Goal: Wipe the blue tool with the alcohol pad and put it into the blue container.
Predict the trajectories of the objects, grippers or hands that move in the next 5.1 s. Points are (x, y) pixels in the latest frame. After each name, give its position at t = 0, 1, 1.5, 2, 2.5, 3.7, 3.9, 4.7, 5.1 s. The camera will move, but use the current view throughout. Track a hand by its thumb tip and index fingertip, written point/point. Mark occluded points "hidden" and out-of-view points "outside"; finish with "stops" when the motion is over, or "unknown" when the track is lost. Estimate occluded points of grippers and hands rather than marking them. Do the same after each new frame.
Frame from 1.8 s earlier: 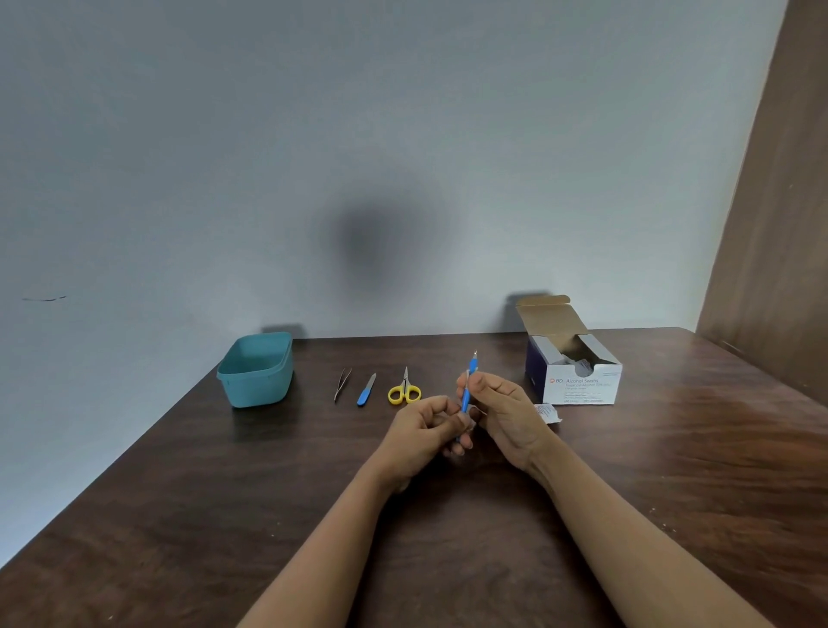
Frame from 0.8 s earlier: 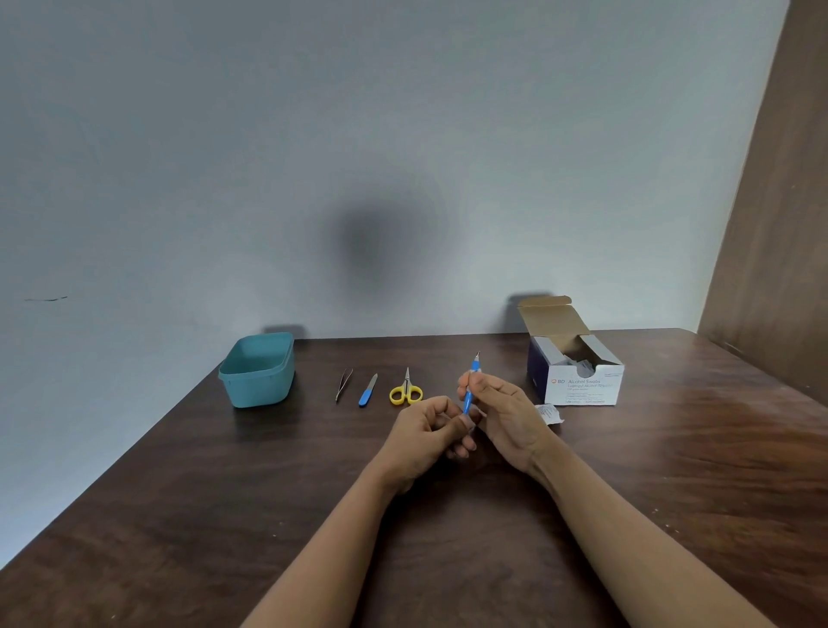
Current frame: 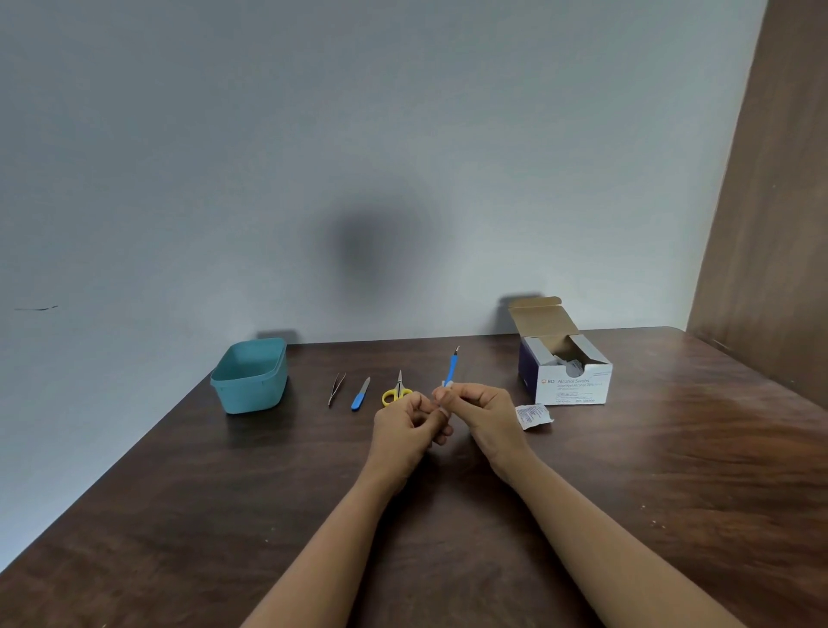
slim blue tool with metal tips: (448, 385) (470, 388) (452, 379) (440, 398) (428, 405) (412, 398) (424, 407) (411, 401) (405, 392)
white alcohol pad: (446, 386) (483, 362) (460, 381) (437, 398) (424, 406) (415, 412) (425, 389) (413, 408) (415, 402)
left hand: (445, 410)/(440, 420) (458, 415)/(460, 428) (447, 402)/(456, 409) (425, 382)/(444, 382) (418, 382)/(432, 381) (407, 373)/(422, 379) (420, 383)/(431, 385) (396, 373)/(406, 373) (386, 372)/(391, 371)
right hand: (437, 392)/(432, 401) (482, 361)/(469, 372) (445, 385)/(426, 398) (438, 396)/(428, 414) (422, 408)/(416, 422) (403, 419)/(405, 422) (414, 398)/(409, 409) (405, 417)/(406, 425) (407, 403)/(427, 401)

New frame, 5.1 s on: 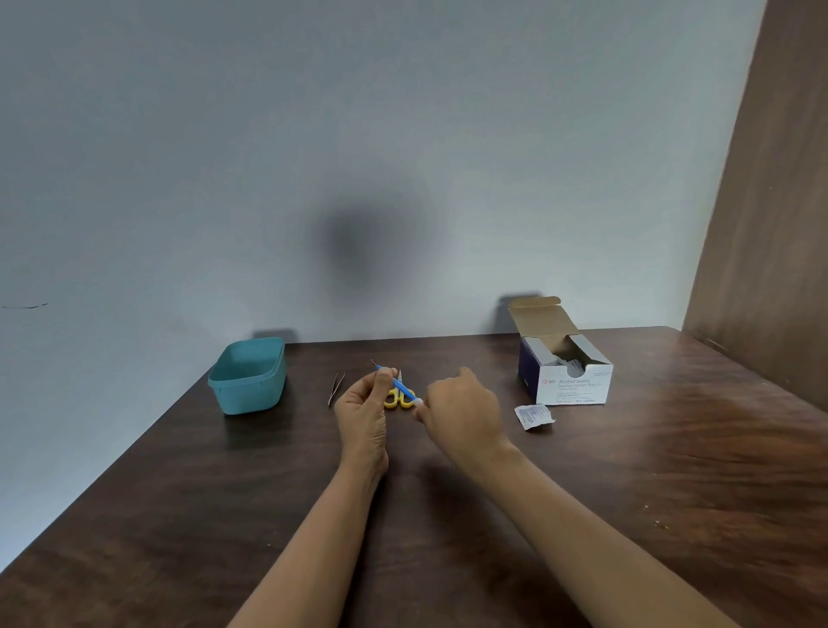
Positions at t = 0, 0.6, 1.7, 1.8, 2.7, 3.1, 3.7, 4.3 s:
slim blue tool with metal tips: (408, 392) (399, 391) (396, 393) (398, 390) (463, 381) (468, 383) (474, 386) (475, 389)
white alcohol pad: (418, 403) (416, 401) (411, 411) (417, 405) hidden hidden (476, 381) (487, 367)
left hand: (388, 373)/(392, 372) (384, 369)/(394, 364) (381, 370)/(394, 371) (384, 369)/(401, 369) (443, 392)/(452, 398) (455, 406)/(464, 420) (459, 412)/(467, 427) (463, 415)/(465, 429)
right hand: (409, 404)/(429, 401) (407, 402)/(408, 416) (401, 415)/(402, 427) (412, 408)/(406, 426) (457, 371)/(448, 378) (464, 373)/(453, 379) (475, 367)/(469, 372) (482, 367)/(477, 369)

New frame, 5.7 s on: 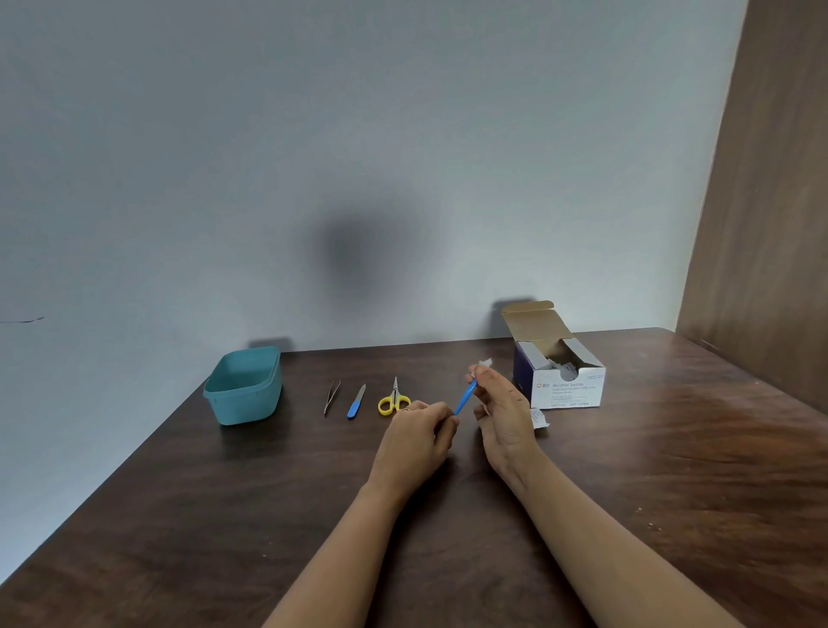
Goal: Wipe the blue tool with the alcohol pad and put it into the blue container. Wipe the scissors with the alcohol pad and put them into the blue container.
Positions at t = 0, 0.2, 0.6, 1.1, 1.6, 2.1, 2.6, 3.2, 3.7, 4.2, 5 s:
slim blue tool with metal tips: (471, 388) (474, 389) (482, 393) (446, 370) (298, 343) (234, 362) hidden hidden hidden hidden hidden
white alcohol pad: (485, 364) (488, 365) (501, 362) (500, 364) (439, 381) (375, 385) (385, 383) (378, 386) (419, 365) (438, 369) (421, 388)
yellow-handled scissors: (395, 396) (395, 396) (395, 396) (395, 396) (395, 396) (395, 396) (395, 396) (395, 396) (395, 396) (396, 395) (407, 378)
left hand: (456, 415)/(452, 425) (456, 416)/(456, 426) (459, 418)/(457, 431) (440, 401)/(444, 420) (296, 358)/(303, 373) (221, 383)/(206, 374) (245, 373)/(232, 371) (252, 379)/(234, 368) (338, 346)/(326, 349) (397, 394)/(376, 394) (405, 398)/(397, 384)
right hand: (473, 370)/(471, 371) (475, 372)/(474, 365) (490, 365)/(491, 366) (493, 367)/(490, 363) (444, 385)/(443, 381) (385, 387)/(380, 382) (392, 389)/(389, 381) (380, 394)/(381, 384) (418, 373)/(427, 364) (450, 370)/(444, 368) (422, 389)/(417, 392)

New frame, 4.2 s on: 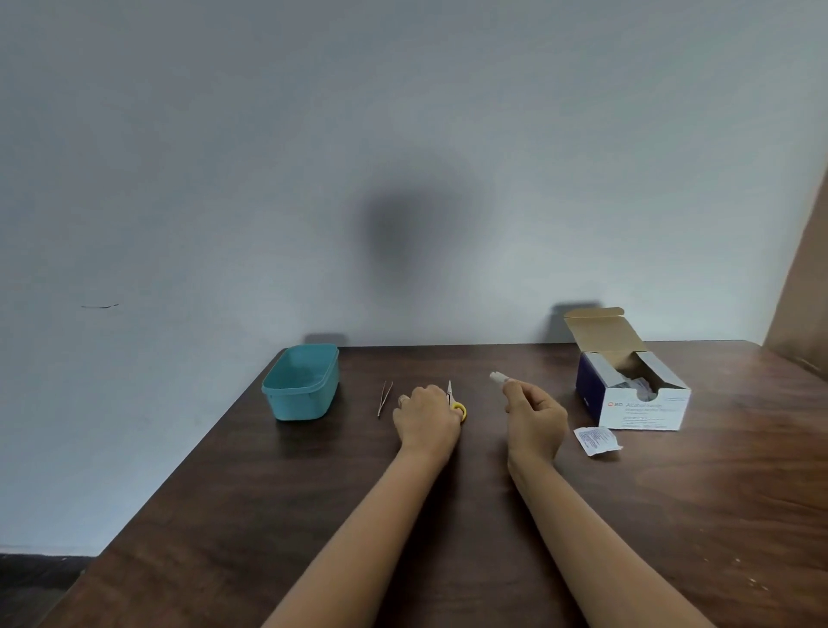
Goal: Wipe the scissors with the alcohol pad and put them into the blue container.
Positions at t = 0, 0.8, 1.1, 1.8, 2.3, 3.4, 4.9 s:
white alcohol pad: (499, 379) (482, 400) (493, 415) (517, 414) (509, 418) (536, 407) (542, 404)
yellow-handled scissors: (452, 401) (466, 387) (479, 398) (472, 409) (474, 395) (527, 405) (537, 407)
left hand: (454, 402)/(431, 399) (464, 408)/(456, 393) (468, 414)/(461, 410) (418, 400)/(425, 395) (497, 415)/(506, 431) (509, 431)/(508, 447) (522, 429)/(511, 451)
right hand: (512, 381)/(506, 378) (482, 400)/(478, 403) (491, 415)/(485, 417) (516, 414)/(504, 413) (507, 417)/(505, 416) (539, 406)/(537, 411) (539, 403)/(537, 404)

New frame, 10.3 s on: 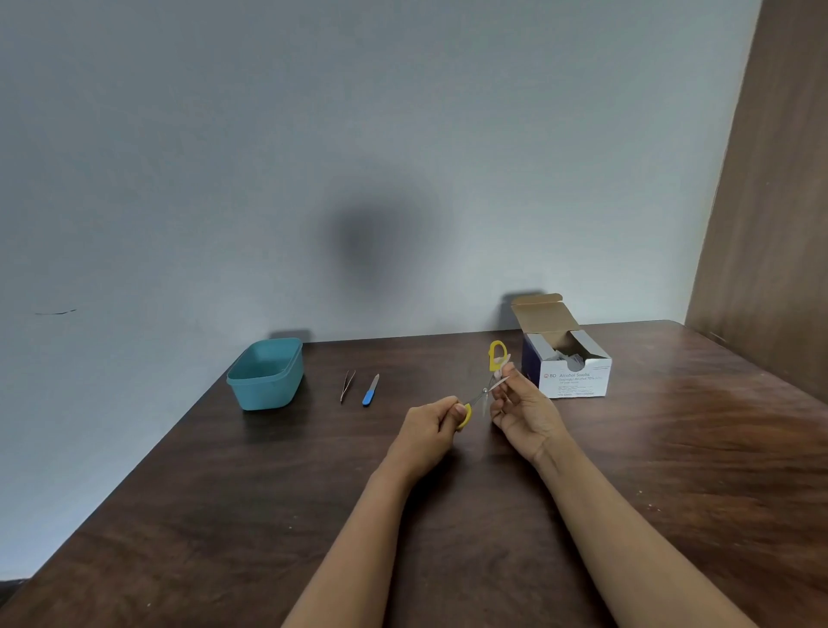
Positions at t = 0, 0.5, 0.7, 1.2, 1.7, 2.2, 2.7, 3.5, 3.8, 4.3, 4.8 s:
white alcohol pad: (502, 368) (483, 376) (483, 377) (490, 375) (489, 373) (487, 374) (494, 371) (511, 367) (504, 365) (498, 365) (505, 363)
yellow-handled scissors: (486, 391) (482, 387) (481, 388) (488, 388) (487, 388) (472, 376) (477, 379) (478, 386) (481, 389) stops
left hand: (464, 403)/(455, 431) (459, 401)/(452, 427) (459, 401)/(453, 428) (462, 402)/(454, 427) (462, 402)/(452, 426) (449, 394)/(440, 420) (456, 396)/(444, 423) (453, 397)/(441, 423) (457, 400)/(449, 422) stops
right hand: (499, 365)/(496, 367) (485, 384)/(482, 375) (486, 384)/(483, 377) (486, 384)/(480, 375) (489, 381)/(490, 374) (486, 384)/(486, 377) (493, 370)/(493, 370) (506, 368)/(509, 367) (501, 371)/(502, 371) (497, 367)/(496, 365) (503, 360)/(500, 362)

